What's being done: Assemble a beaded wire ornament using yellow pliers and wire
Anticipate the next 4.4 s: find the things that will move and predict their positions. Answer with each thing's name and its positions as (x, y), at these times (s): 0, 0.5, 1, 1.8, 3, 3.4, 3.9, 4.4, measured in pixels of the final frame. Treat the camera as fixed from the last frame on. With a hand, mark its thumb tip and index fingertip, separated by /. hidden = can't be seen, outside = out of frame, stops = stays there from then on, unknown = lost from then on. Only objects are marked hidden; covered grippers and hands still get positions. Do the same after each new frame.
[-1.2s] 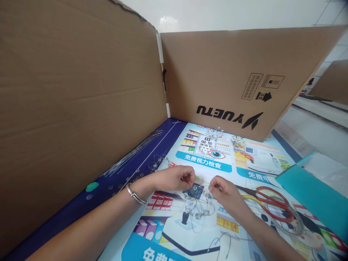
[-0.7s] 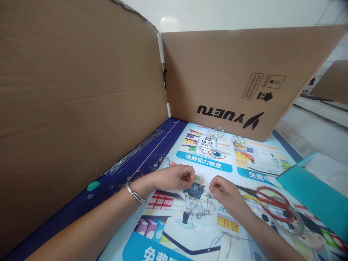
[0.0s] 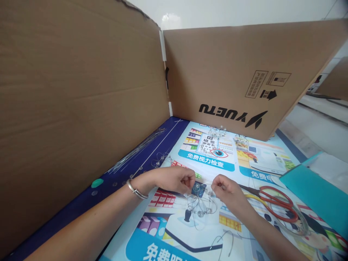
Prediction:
beaded wire ornament: (202, 201) (202, 200) (201, 199) (201, 198) (207, 197) stops
left hand: (158, 192)/(161, 188) (158, 193)/(163, 184) (158, 190)/(162, 185) (160, 191)/(161, 184) (164, 195)/(167, 181) (166, 191)/(169, 179) (168, 189)/(170, 177) (167, 189)/(169, 177)
right hand: (183, 184)/(185, 187) (183, 183)/(185, 188) (183, 183)/(185, 187) (184, 182)/(185, 186) (190, 177)/(189, 181) (191, 176)/(192, 182) stops

